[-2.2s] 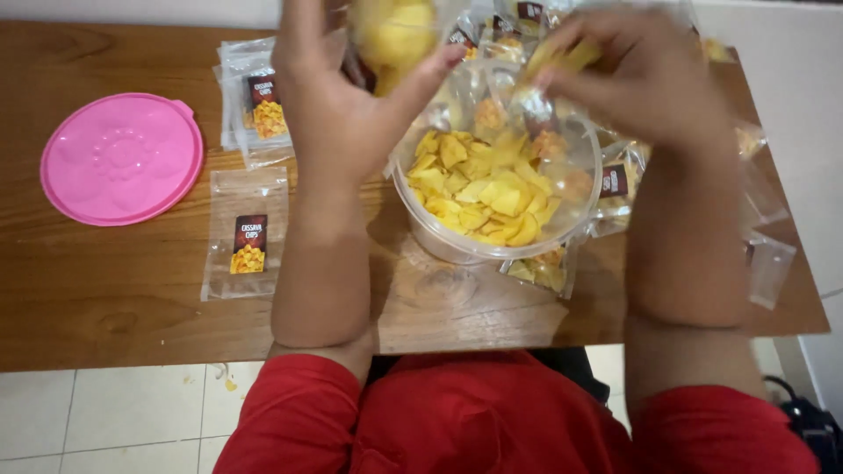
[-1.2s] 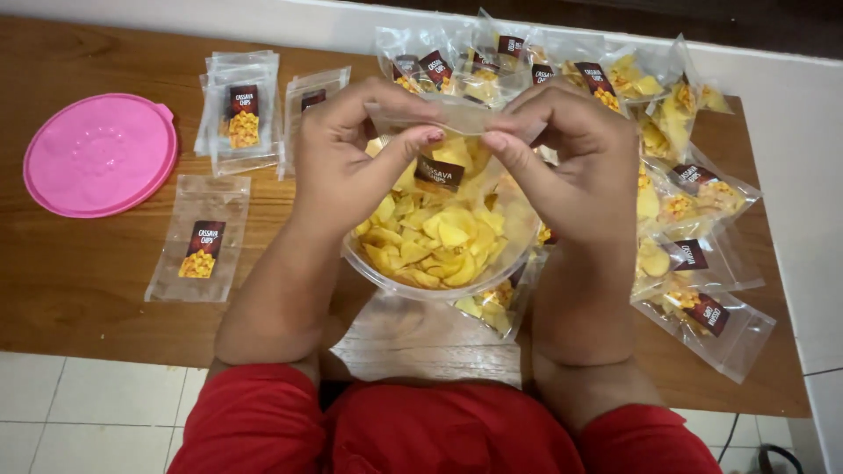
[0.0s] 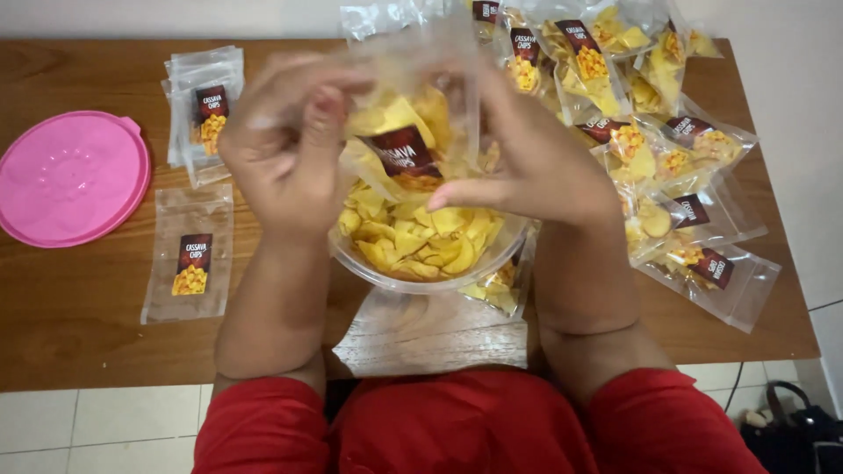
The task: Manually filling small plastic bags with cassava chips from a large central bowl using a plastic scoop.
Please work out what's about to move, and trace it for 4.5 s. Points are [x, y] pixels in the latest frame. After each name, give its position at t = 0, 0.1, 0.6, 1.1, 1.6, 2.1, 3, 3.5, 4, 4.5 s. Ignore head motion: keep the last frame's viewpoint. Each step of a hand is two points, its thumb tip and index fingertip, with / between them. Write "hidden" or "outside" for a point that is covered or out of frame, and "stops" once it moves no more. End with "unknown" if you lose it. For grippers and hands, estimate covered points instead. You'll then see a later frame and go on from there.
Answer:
clear cassava chips zip bag: [408, 125] [390, 111] [509, 93] [473, 144] stops
clear cassava chips zip bag: [280, 112] [280, 112] [280, 112] [278, 108] [253, 94] [152, 72] [446, 63] [390, 113] [411, 110] [397, 109]
clear cassava chips zip bag: [190, 257] [190, 257] [190, 257] [190, 257] [190, 257] [159, 286] [177, 259] stops
left hand: [337, 95]/[363, 82] [307, 81]/[333, 52] [262, 71]/[195, 54] [332, 125]/[261, 105] [259, 123]/[247, 116] [218, 50]/[198, 63] [469, 198]/[438, 147] [486, 215]/[424, 159] [442, 214]/[454, 125] [452, 213]/[462, 154]
right hand: [421, 197]/[426, 76] [428, 159]/[431, 69] [556, 97]/[564, 16] [646, 70]/[631, 62] [666, 140]/[659, 85] [611, 121]/[602, 168] [531, 73]/[532, 57] [468, 196]/[446, 127] [454, 186]/[438, 121] [441, 218]/[435, 121]

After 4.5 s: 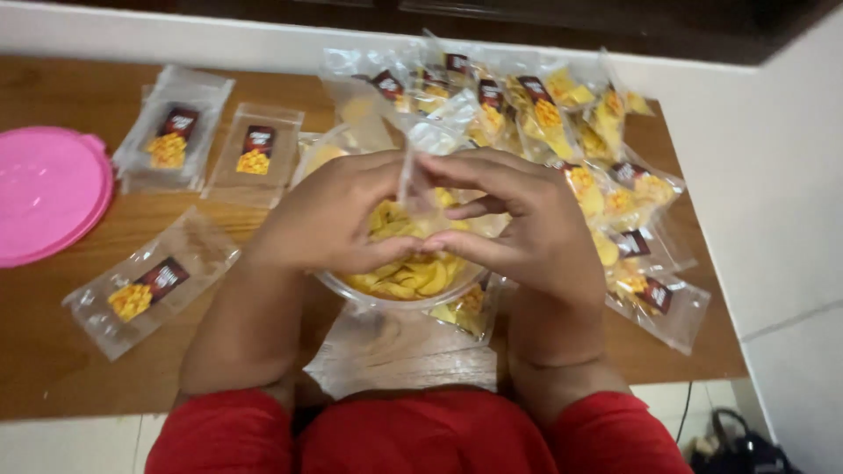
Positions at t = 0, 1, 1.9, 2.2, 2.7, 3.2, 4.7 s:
clear cassava chips zip bag: [393, 151] [358, 152] [378, 143] [389, 99] [338, 121] [369, 127] [224, 118]
left hand: [433, 243]/[442, 191] [409, 211]/[399, 209] [424, 206]/[419, 204] [406, 203]/[385, 223] [433, 209]/[428, 216] [458, 228]/[466, 113] [351, 170]/[236, 22]
right hand: [424, 247]/[424, 163] [418, 198]/[393, 172] [456, 146]/[460, 138] [449, 157]/[453, 179] [432, 153]/[407, 138] [438, 175]/[434, 164] [420, 270]/[394, 189]

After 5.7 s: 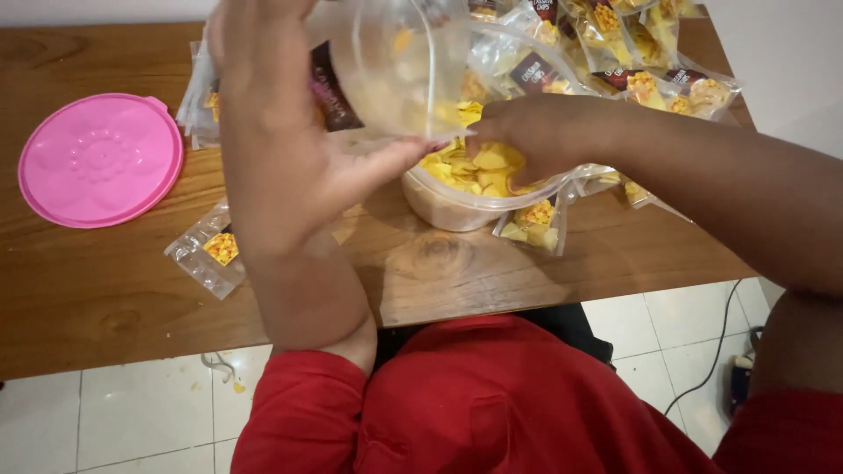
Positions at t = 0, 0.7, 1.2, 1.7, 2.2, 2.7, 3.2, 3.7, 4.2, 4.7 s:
clear cassava chips zip bag: [369, 76] [423, 82] [425, 63] [434, 50] [436, 42] [453, 54] stops
handful of yellow cassava chips: [485, 142] [554, 46] [550, 24] outside outside outside [529, 6] [531, 8] stops
left hand: [455, 134]/outside [466, 143]/[444, 22] [481, 97]/[442, 7] [492, 90]/outside [500, 78]/outside [505, 89]/outside [500, 82]/outside [503, 85]/outside [509, 92]/outside [509, 91]/outside
right hand: [516, 187]/[474, 156] [546, 58]/[587, 49] unknown

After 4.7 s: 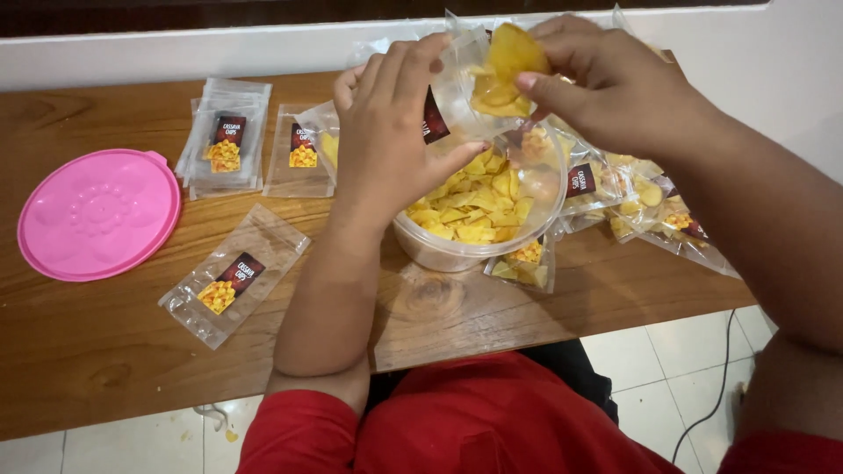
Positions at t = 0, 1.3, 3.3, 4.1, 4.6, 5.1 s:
clear cassava chips zip bag: [431, 112] [432, 112] [251, 142] [275, 129] [410, 116] [415, 110]
handful of yellow cassava chips: [508, 72] [517, 68] [263, 140] [273, 131] hidden hidden
handful of yellow cassava chips: hidden hidden hidden hidden [517, 73] [492, 64]
left hand: [489, 142]/[448, 45] [501, 142]/[453, 43] [174, 141]/[62, 58] [323, 143]/[201, 52] [460, 154]/[415, 68] [473, 149]/[431, 65]
right hand: [518, 79]/[500, 80] [547, 60]/[565, 50] [484, 194]/[445, 136] [495, 151]/[482, 150] [520, 110]/[522, 88] [495, 80]/[510, 60]

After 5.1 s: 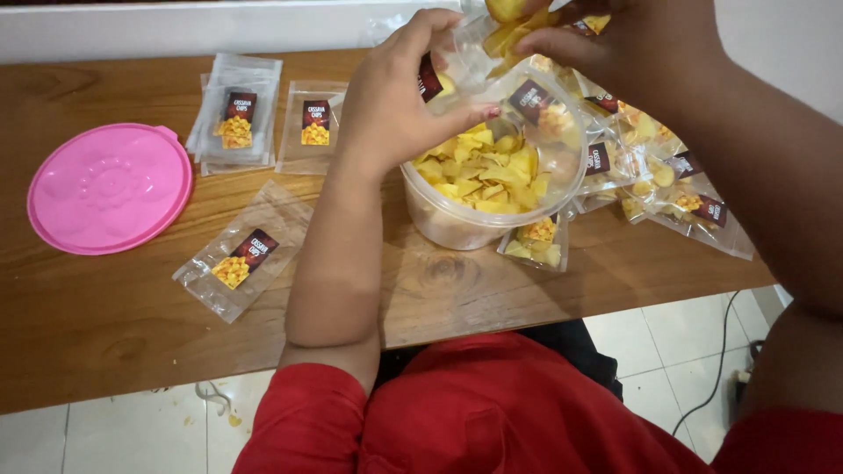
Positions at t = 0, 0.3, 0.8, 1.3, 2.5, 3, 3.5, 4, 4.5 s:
clear cassava chips zip bag: [437, 72] [438, 67] [442, 67] [378, 72] [550, 60] [517, 87] [529, 120] [528, 132] [511, 126]
handful of yellow cassava chips: [516, 26] [520, 13] [475, 33] [371, 67] [551, 62] [527, 83] hidden hidden hidden
left hand: [495, 114]/[455, 25] [498, 103]/[453, 9] [507, 88]/outside [415, 111]/outside [565, 89]/outside [517, 84]/[524, 51] [517, 71]/[520, 73] [527, 88]/[532, 88] [502, 65]/[514, 65]
right hand: [518, 43]/[535, 21] outside [514, 22]/[501, 27] [623, 26]/[602, 95] [565, 82]/outside [544, 82]/[560, 74] [532, 81]/[548, 84] [528, 90]/[539, 87] [495, 155]/[493, 78]

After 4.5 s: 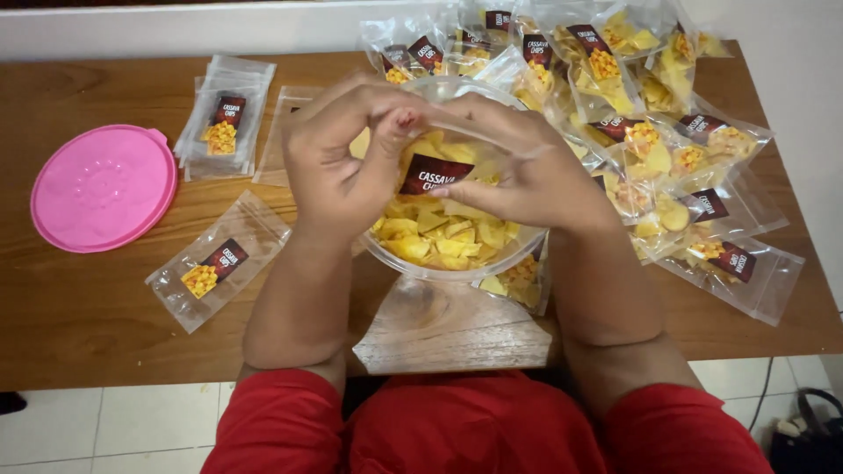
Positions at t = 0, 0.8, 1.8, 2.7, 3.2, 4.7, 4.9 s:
clear cassava chips zip bag: [441, 169] [562, 127] [560, 206] hidden hidden hidden hidden
clear cassava chips zip bag: [283, 129] [304, 122] [307, 48] [396, 73] [395, 68] [379, 99] [379, 83]
clear cassava chips zip bag: hidden hidden [284, 140] [265, 136] stops
left hand: [407, 109]/[430, 106] [342, 144]/[280, 109] [270, 58]/[280, 53] [503, 182]/[436, 151] [480, 186]/[442, 145] [457, 147]/[454, 153] [486, 176]/[462, 122]
right hand: [432, 196]/[420, 114] [564, 70]/[569, 30] [497, 99]/[508, 64] [472, 180]/[467, 115] [469, 184]/[462, 119] [478, 118]/[436, 96] [447, 146]/[450, 110]

